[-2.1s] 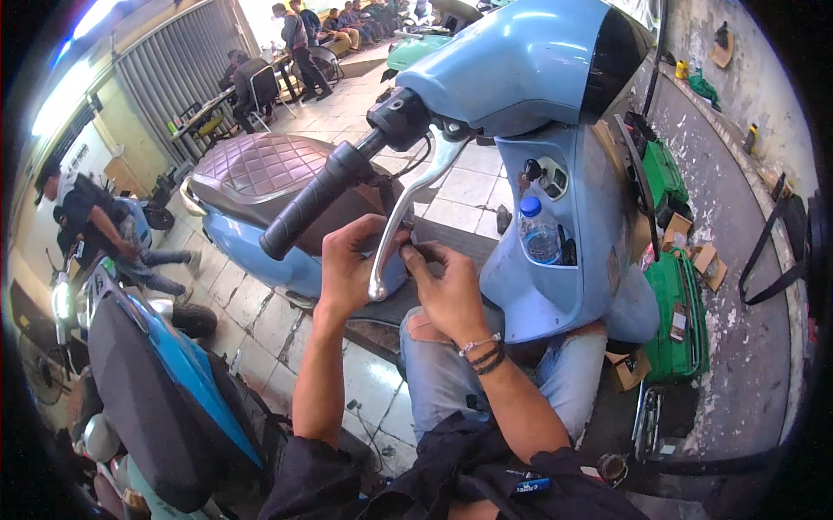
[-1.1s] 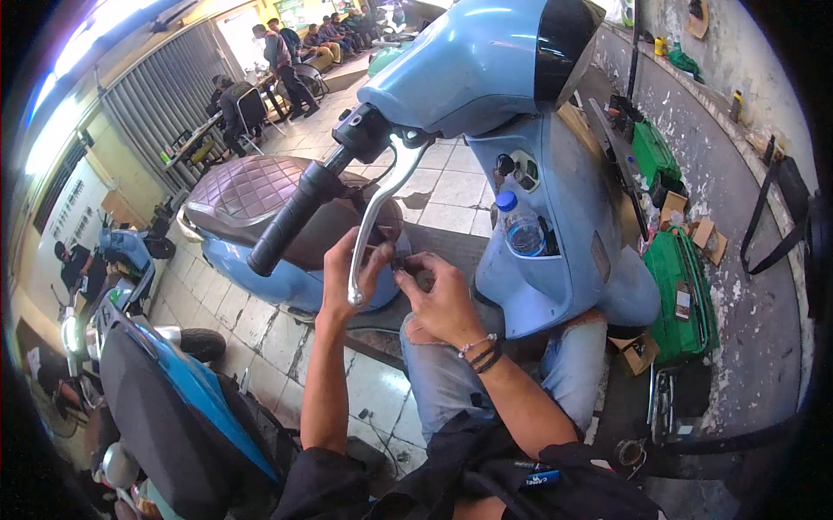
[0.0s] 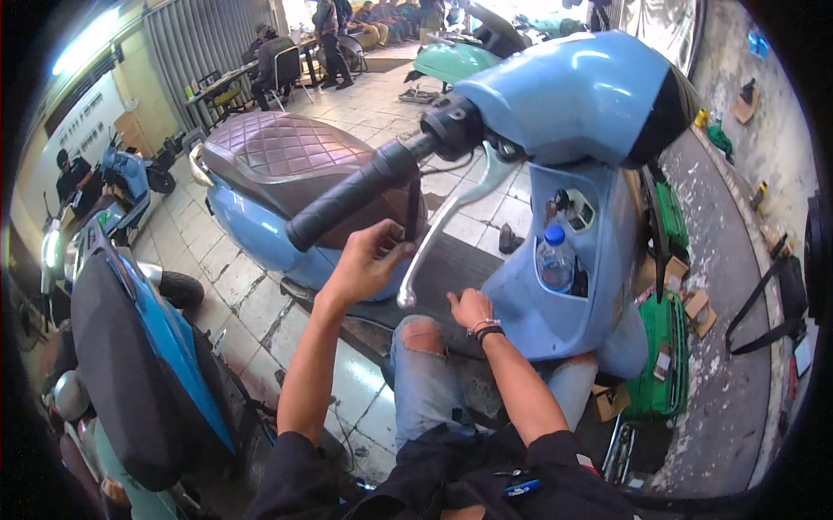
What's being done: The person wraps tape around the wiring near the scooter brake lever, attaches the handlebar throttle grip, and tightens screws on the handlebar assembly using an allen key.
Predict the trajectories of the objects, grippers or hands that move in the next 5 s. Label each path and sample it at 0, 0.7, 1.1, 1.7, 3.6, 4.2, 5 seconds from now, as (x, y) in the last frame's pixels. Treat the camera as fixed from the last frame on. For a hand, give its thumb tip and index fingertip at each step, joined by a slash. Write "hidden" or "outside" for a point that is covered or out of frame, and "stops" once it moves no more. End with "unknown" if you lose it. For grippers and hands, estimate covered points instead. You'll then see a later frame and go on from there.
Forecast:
strip of black electrical tape: (413, 211) (408, 215) (415, 198) (412, 201) (428, 191) (426, 187) (430, 177)
thin black switch wiring: (442, 169) (442, 169) (442, 181) (441, 186) (455, 186) (448, 185) (456, 179)
left hand: (412, 248)/(403, 242) (412, 280)/(400, 272) (395, 264)/(391, 241) (397, 205)/(385, 179) (372, 171)/(405, 165) (407, 194)/(410, 191) (402, 194)/(417, 177)
right hand: (451, 301)/(463, 301) (413, 216)/(408, 206) (418, 215)/(415, 209) (410, 221)/(413, 214) (437, 196)/(447, 180) (429, 189)/(445, 174) (461, 206)/(461, 189)

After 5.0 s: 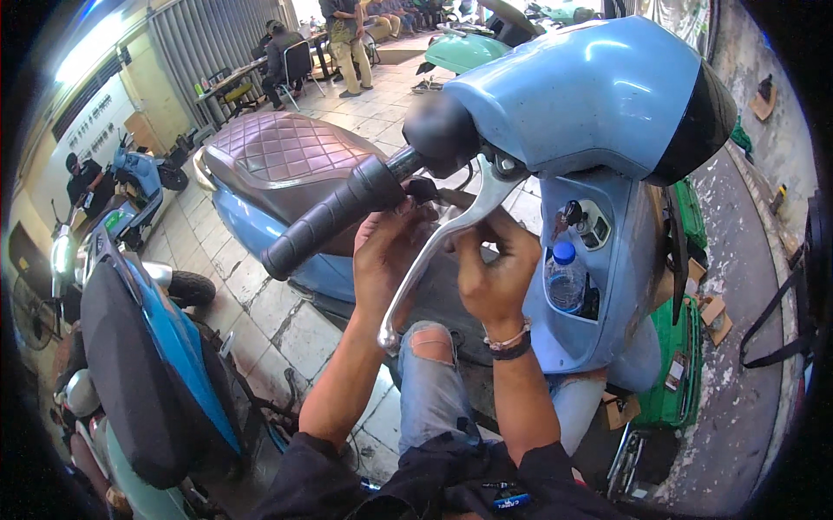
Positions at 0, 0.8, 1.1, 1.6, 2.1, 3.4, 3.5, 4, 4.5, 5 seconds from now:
strip of black electrical tape: (422, 190) (434, 208) (443, 200) (443, 196) (453, 195) (446, 208) (444, 206) (439, 193) (439, 189) (407, 202)
thin black switch wiring: (453, 190) (458, 190) (465, 186) (469, 184) hidden (445, 188) (446, 187) (438, 183) (432, 185) (422, 186)
left hand: (391, 209)/(410, 189) (424, 229)/(436, 183) (433, 236)/(442, 186) (431, 226)/(437, 177) (431, 224)/(440, 183) (412, 210)/(406, 191) (408, 212)/(401, 191) (415, 215)/(411, 178) (413, 215)/(399, 188) (399, 211)/(388, 176)
right hand: (457, 222)/(458, 202) (499, 207)/(490, 198) (490, 205)/(468, 214) (485, 196)/(460, 199) (506, 199)/(496, 198) (471, 213)/(465, 200) (474, 213)/(468, 200) (474, 191)/(472, 180) (471, 196)/(472, 181) (443, 242)/(435, 219)

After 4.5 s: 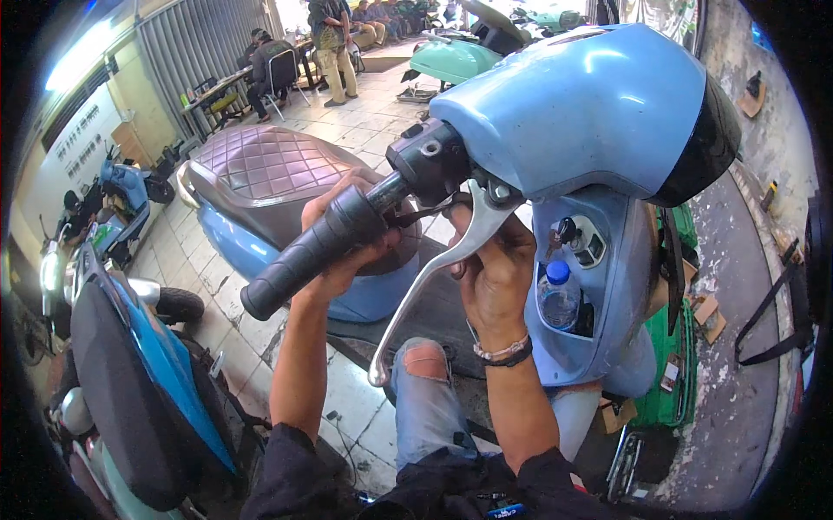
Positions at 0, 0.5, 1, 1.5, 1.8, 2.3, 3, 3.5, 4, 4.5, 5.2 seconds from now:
strip of black electrical tape: (427, 212) (393, 228) (393, 239) (395, 251) (399, 253) (403, 261) (402, 253) (403, 244) (396, 234) (394, 234) (408, 231)
thin black switch wiring: (419, 208) (409, 209) (417, 208) (420, 221) (425, 223) (428, 227) (431, 224) (429, 217) (430, 218) (428, 212) (424, 213)
left hand: (400, 241)/(385, 212) (385, 236)/(372, 198) (374, 238)/(364, 198) (382, 247)/(380, 207) (381, 256)/(384, 207) (388, 268)/(378, 205) (395, 248)/(378, 206) (391, 245)/(377, 209) (388, 242)/(374, 207) (382, 242)/(372, 210) (375, 242)/(361, 204)
right hand: (460, 220)/(461, 202) (432, 269)/(423, 245) (418, 291)/(414, 266) (419, 313)/(420, 295) (423, 318)/(425, 301) (421, 326)/(420, 305) (412, 314)/(409, 294) (413, 288)/(411, 273) (404, 270)/(402, 254) (407, 270)/(407, 252) (417, 270)/(418, 244)

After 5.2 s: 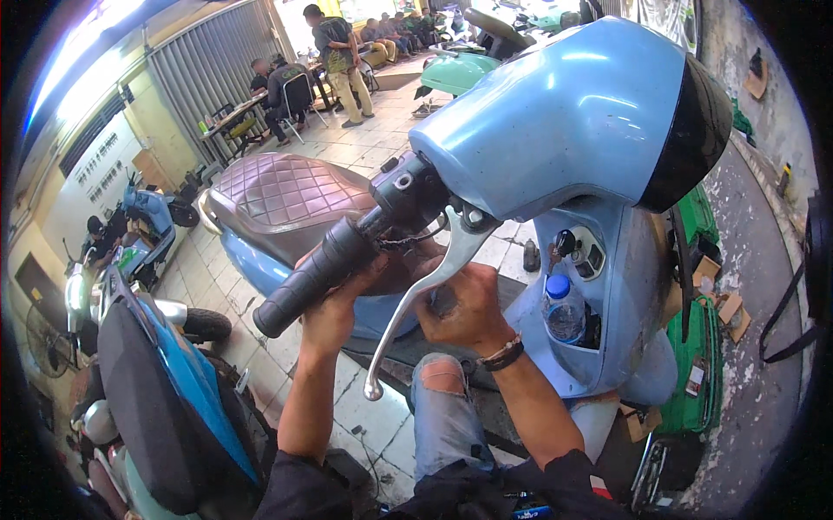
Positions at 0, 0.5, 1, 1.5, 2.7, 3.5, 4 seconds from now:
thin black switch wiring: (423, 235) (423, 236) (433, 233) (435, 235) (433, 237) (439, 231) (441, 232)
left hand: (378, 265)/(363, 230) (380, 261)/(366, 229) (395, 247)/(381, 227) (396, 260)/(372, 207) (389, 264)/(361, 223) (384, 260)/(353, 216) (407, 262)/(370, 221)
right hand: (419, 290)/(418, 265) (426, 280)/(422, 264) (432, 276)/(428, 262) (441, 272)/(442, 257) (435, 273)/(422, 270) (427, 243)/(416, 258) (432, 245)/(423, 274)

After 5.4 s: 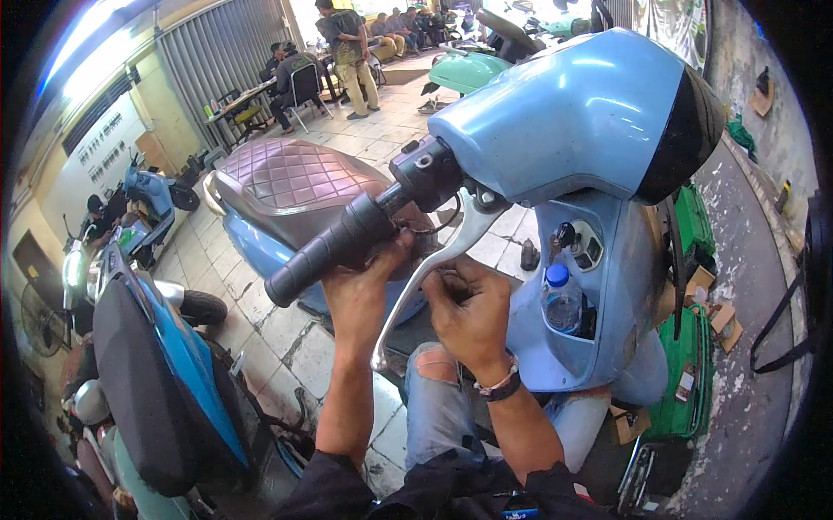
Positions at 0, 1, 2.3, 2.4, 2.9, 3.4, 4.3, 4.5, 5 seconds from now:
strip of black electrical tape: (424, 244) (425, 242) (424, 235) (425, 235) (435, 227) (437, 220) (441, 226) stops
thin black switch wiring: (441, 226) (443, 229) (444, 225) (445, 222) (450, 220) (451, 214) (457, 216) stops
left hand: (403, 237)/(377, 206) (411, 241)/(395, 206) (410, 241)/(388, 201) (411, 241)/(392, 205) (418, 236)/(406, 209) (425, 235)/(400, 205) (425, 235)/(412, 209) (430, 238)/(414, 206) (418, 232)/(387, 197)
right hand: (423, 270)/(424, 267) (421, 265)/(422, 268) (424, 242)/(424, 239) (425, 238)/(424, 232) (431, 237)/(435, 221) (437, 228)/(449, 205) (447, 243)/(449, 239) (453, 235)/(452, 230) (462, 240)/(456, 233)

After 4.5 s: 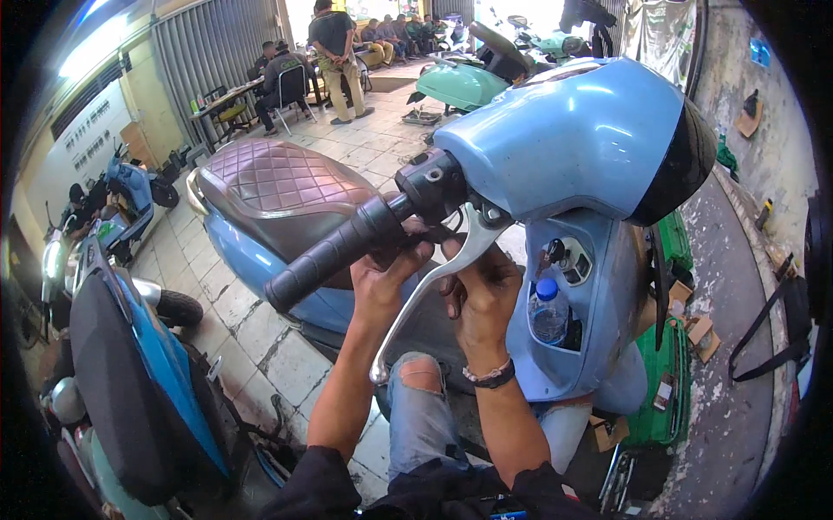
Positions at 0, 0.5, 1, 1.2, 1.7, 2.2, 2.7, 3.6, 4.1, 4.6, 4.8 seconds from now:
strip of black electrical tape: (440, 235) (445, 238) (423, 251) (424, 257) (427, 255) (436, 237) (439, 234) (448, 247) (439, 253) stops
left hand: (424, 249)/(409, 216) (414, 243)/(383, 206) (409, 245)/(387, 218) (409, 247)/(396, 230) (414, 252)/(401, 227) (420, 248)/(410, 223) (428, 248)/(414, 224) (424, 254)/(412, 220) (422, 248)/(405, 224) stops
right hand: (449, 247)/(448, 243) (459, 253)/(452, 245) (442, 292)/(439, 270) (452, 302)/(441, 282) (454, 297)/(441, 274) (444, 296)/(440, 276) (457, 276)/(457, 264) (461, 266)/(468, 249) (457, 278)/(475, 270) (453, 286)/(452, 270) (454, 284)/(454, 270)

